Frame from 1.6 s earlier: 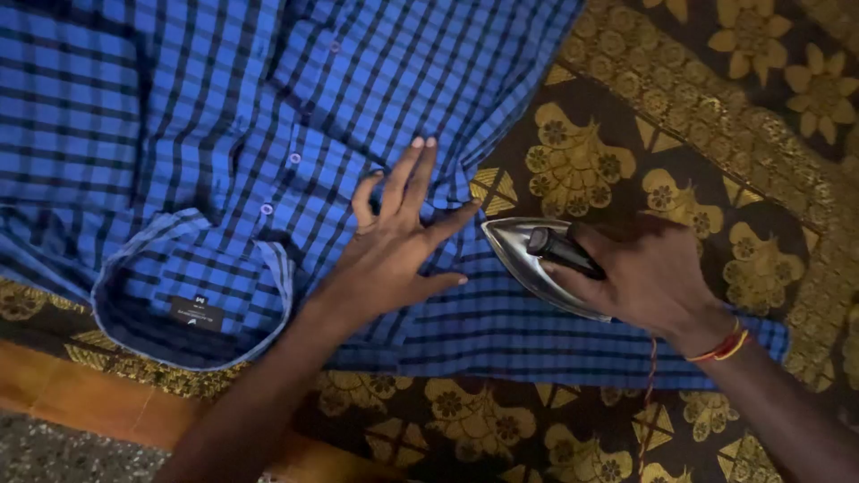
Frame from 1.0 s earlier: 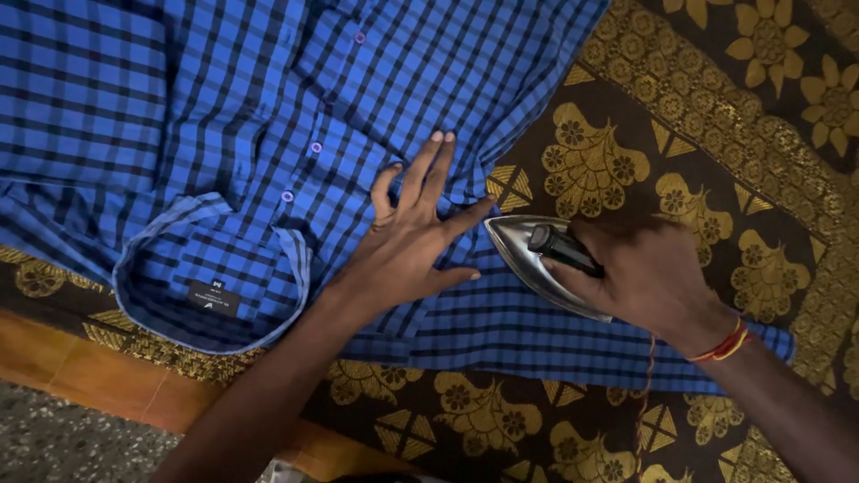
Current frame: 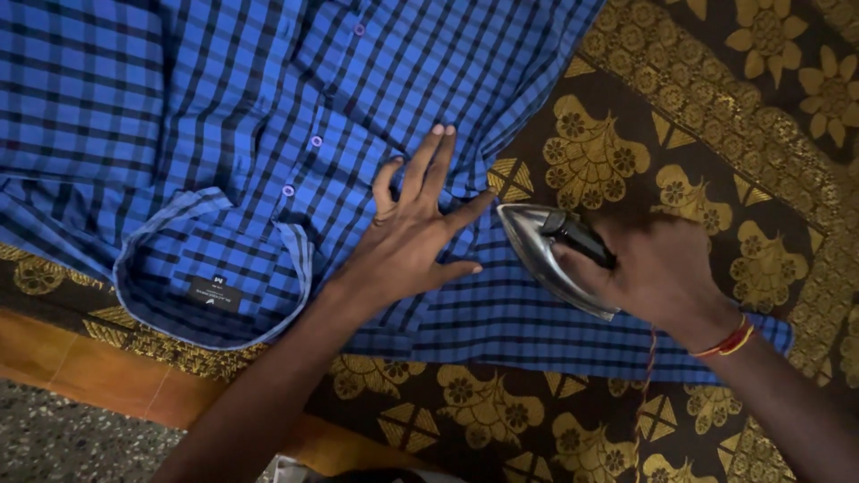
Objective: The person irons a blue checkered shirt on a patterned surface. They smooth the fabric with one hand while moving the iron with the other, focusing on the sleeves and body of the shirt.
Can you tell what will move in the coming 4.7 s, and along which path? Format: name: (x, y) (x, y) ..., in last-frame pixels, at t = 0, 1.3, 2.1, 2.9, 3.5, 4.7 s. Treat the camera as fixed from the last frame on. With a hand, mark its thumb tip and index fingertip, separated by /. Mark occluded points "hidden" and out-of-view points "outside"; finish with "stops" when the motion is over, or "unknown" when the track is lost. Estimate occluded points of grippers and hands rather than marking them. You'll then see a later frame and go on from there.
metal clothes iron with black handle: (562, 256) (541, 203) (530, 199) (553, 246) (595, 280) (597, 287)
left hand: (479, 276)/(491, 203) (456, 225)/(478, 201) (444, 222)/(461, 193) (569, 228)/(566, 176) (594, 274)/(615, 240) (599, 279)/(620, 254)
right hand: (561, 252)/(610, 258) (582, 138)/(581, 182) (568, 128)/(559, 180) (672, 288)/(679, 285) (653, 293)/(664, 293) (647, 312)/(655, 305)

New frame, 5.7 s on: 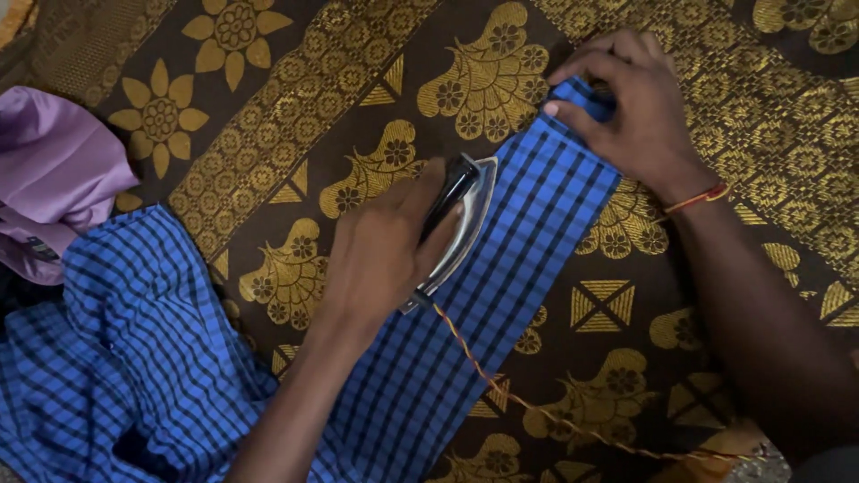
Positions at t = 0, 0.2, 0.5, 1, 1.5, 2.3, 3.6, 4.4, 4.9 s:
metal clothes iron with black handle: (450, 228) (459, 215) (465, 203) (475, 184) (481, 161) (485, 117) hidden (542, 236) (474, 164)
left hand: (451, 210)/(432, 161) (459, 195)/(443, 145) (470, 184)/(451, 131) (479, 160)/(460, 111) (487, 131)/(462, 81) (490, 59)/(450, 10) (485, 428)/(470, 403) (502, 383)/(485, 341) (501, 381)/(494, 339)
right hand: (548, 114)/(566, 93) (550, 113)/(567, 92) (550, 108)/(567, 88) (550, 105)/(566, 84) (553, 103)/(565, 83) (598, 57)/(574, 55) unknown

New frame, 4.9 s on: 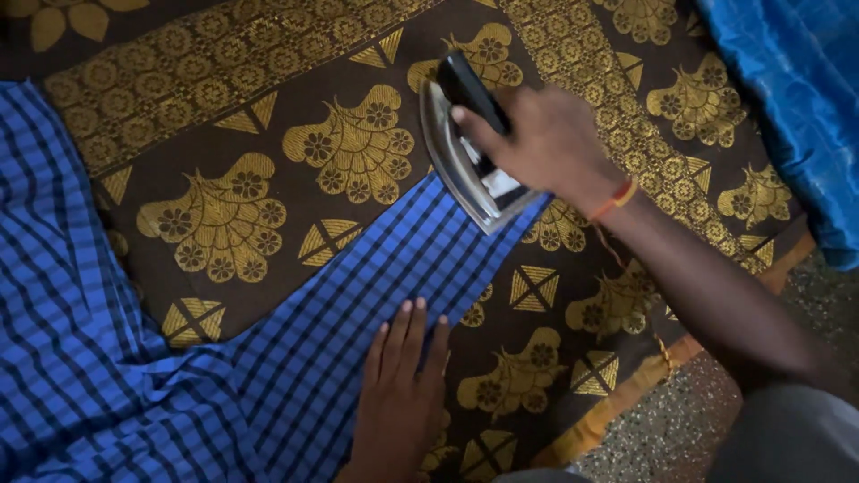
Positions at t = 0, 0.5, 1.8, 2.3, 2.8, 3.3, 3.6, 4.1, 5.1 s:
metal clothes iron with black handle: (474, 148) (480, 138) (478, 153) (507, 129) (552, 198) (477, 137) (467, 126) (523, 208) (433, 111)
left hand: (434, 368)/(441, 321) (437, 368)/(448, 323) (463, 334)/(457, 285) (459, 356)/(452, 297) (456, 356)/(448, 305) (453, 354)/(447, 304) (459, 356)/(451, 306) (461, 355)/(453, 303) (466, 346)/(457, 299)
right hand: (465, 118)/(499, 130) (470, 105)/(504, 118) (468, 120)/(512, 144) (504, 95)/(550, 125) (565, 189)/(582, 183) (476, 100)/(512, 132) (458, 80)/(496, 115) (525, 198)/(544, 206) (416, 55)/(471, 92)

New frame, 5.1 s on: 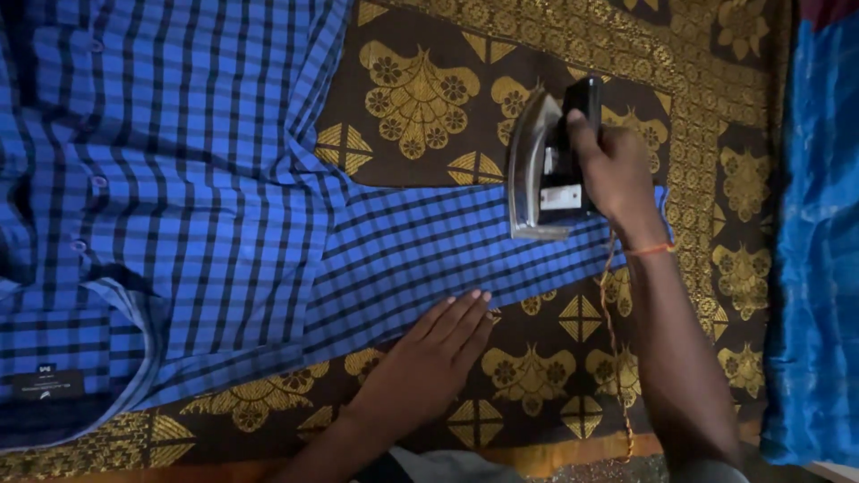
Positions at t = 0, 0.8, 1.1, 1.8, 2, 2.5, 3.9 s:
metal clothes iron with black handle: (552, 164) (541, 253) (528, 251) (393, 251) (394, 249) (409, 256) (365, 257)
left hand: (468, 358)/(487, 316) (425, 348)/(411, 285) (359, 320)/(337, 265) (216, 417)/(219, 365) (182, 433)/(187, 398) (180, 424)/(181, 395) (214, 367)/(237, 226)
right hand: (576, 117)/(586, 171) (559, 248)/(567, 254) (550, 267)/(569, 247) (416, 292)/(433, 241) (408, 275)/(442, 237) (430, 282)/(458, 244) (377, 268)/(417, 243)

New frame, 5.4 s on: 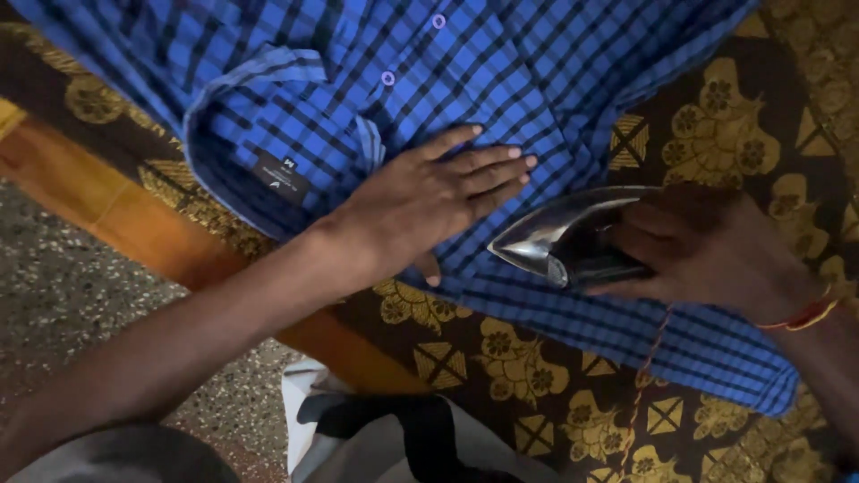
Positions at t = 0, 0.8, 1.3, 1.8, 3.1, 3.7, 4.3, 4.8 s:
metal clothes iron with black handle: (577, 241) (560, 241) (541, 247) (520, 259) (556, 269) (591, 269) (638, 283) (710, 310)
left hand: (432, 276)/(532, 175) (426, 287)/(447, 269) (412, 297)/(439, 265) (411, 284)/(418, 261) (422, 280)/(438, 255) (443, 270)/(463, 250) (554, 239)/(570, 198) (537, 246)/(557, 209)
right hand: (604, 290)/(634, 242) (585, 273)/(578, 247) (565, 295)/(592, 248) (539, 284)/(536, 280) (566, 322)/(594, 284) (597, 325)/(627, 290) (642, 339)/(663, 302) (716, 353)/(735, 335)

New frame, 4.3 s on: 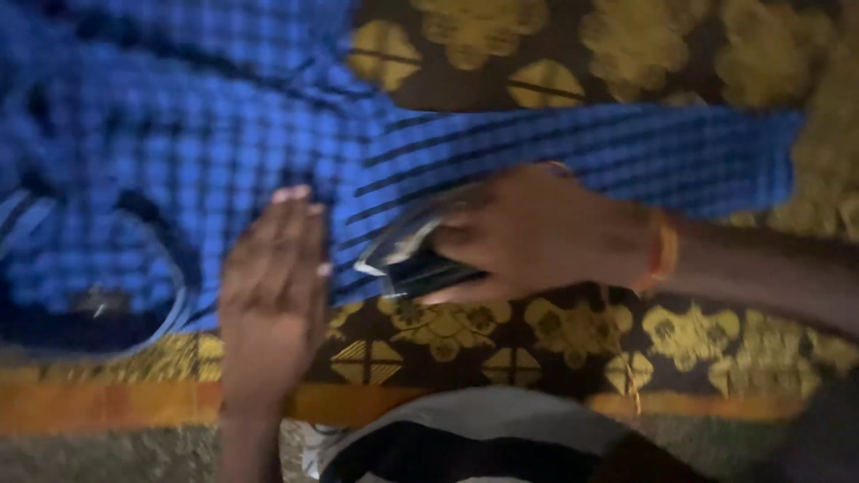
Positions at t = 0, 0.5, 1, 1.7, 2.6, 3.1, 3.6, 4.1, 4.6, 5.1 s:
metal clothes iron with black handle: (427, 247) (531, 219) (530, 207) (608, 219) (655, 215) (674, 236) (694, 265) (725, 210) (723, 330) outside
left hand: (325, 257)/(313, 211) (333, 263)/(325, 221) (426, 237)/(427, 189) (483, 247)/(498, 193) (468, 266)/(510, 220) (511, 308)/(552, 272) (503, 303)/(551, 269) (512, 301)/(553, 269) (509, 299)/(553, 267) (502, 295)/(536, 266)
right hand: (450, 302)/(471, 244) (550, 261)/(575, 225) (545, 250)/(576, 222) (629, 212)/(633, 223) (680, 183)/(685, 218) (707, 210)/(703, 238) (725, 242)/(721, 288) (764, 176)/(754, 238) (758, 307)/(749, 357) outside

